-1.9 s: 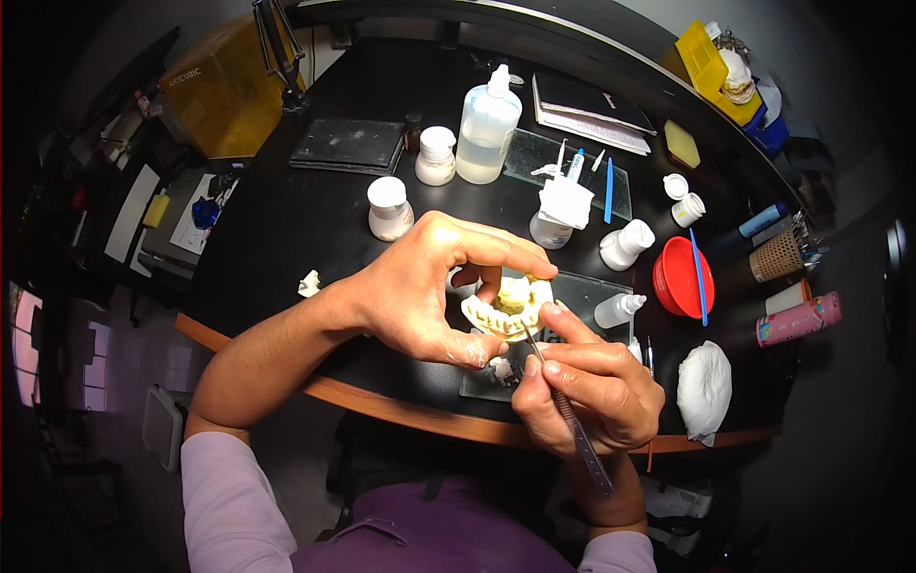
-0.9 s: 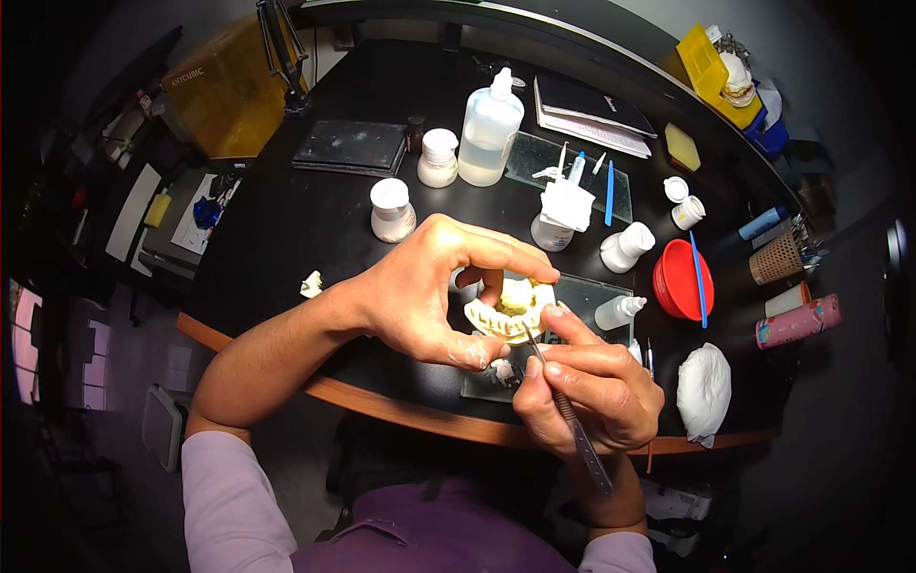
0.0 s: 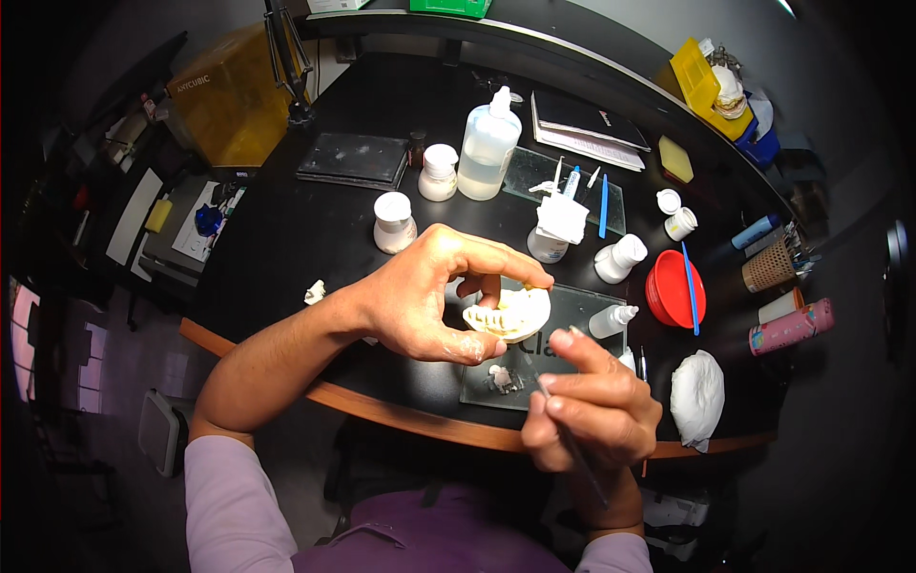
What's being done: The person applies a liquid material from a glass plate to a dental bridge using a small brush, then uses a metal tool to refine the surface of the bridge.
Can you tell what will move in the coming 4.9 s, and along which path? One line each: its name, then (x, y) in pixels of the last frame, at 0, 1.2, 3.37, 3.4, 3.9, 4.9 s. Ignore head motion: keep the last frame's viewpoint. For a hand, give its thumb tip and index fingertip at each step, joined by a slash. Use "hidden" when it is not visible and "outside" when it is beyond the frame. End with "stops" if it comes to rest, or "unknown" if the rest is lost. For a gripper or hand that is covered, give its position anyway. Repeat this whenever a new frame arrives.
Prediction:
metal scalpel: (572, 447) (567, 416) (567, 409) (567, 408) (571, 412) (561, 414)
right hand: (524, 393)/(548, 399) (522, 369)/(545, 364) (520, 365)/(546, 364) (520, 365)/(547, 363) (522, 374)/(552, 369) (518, 370)/(542, 366)

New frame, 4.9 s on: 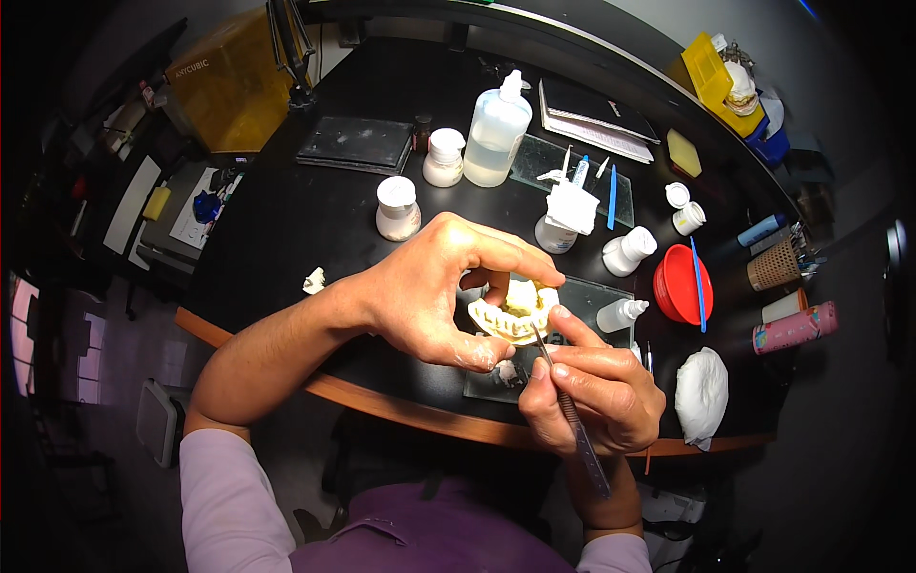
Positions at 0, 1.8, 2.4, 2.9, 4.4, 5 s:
yellowish dental arch model: (510, 325) (509, 324) (509, 320) (486, 256) (490, 268) (503, 274)
metal scalpel: (571, 414) (569, 416) (578, 414) (635, 423) (662, 391) (662, 391)
small orange-handled brush: (647, 460) (647, 460) (647, 460) (647, 460) (647, 460) (647, 387)
left hand: (492, 353)/(553, 282) (492, 353)/(551, 277) (486, 344)/(550, 279) (468, 275)/(511, 206) (475, 294)/(510, 224) (476, 293)/(532, 226)
right hand: (527, 366)/(553, 363) (524, 366)/(557, 363) (530, 362)/(560, 363) (611, 381)/(618, 374) (678, 393)/(680, 379) (654, 411)/(663, 403)

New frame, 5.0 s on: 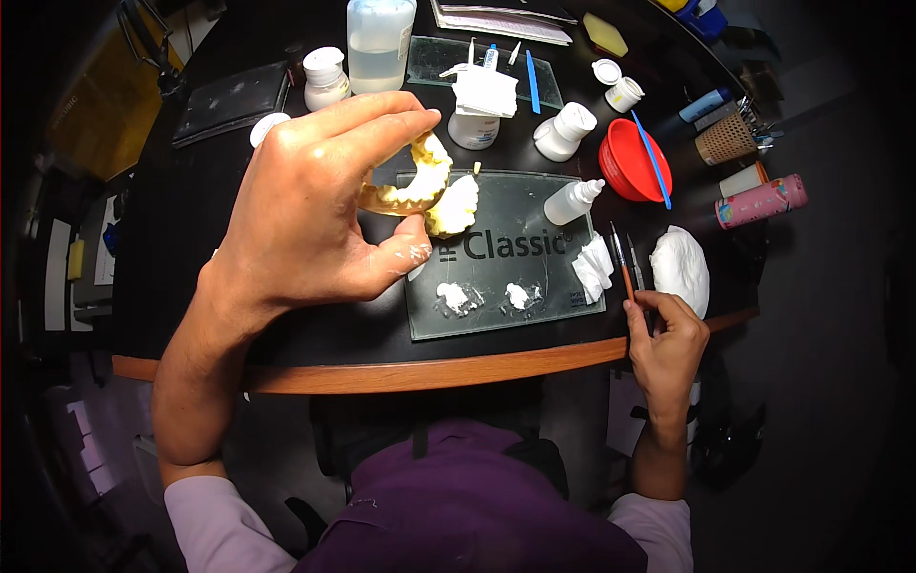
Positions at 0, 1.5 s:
small orange-handled brush: (627, 281) (566, 345)
right hand: (633, 304)/(641, 294) (621, 368)/(619, 353)

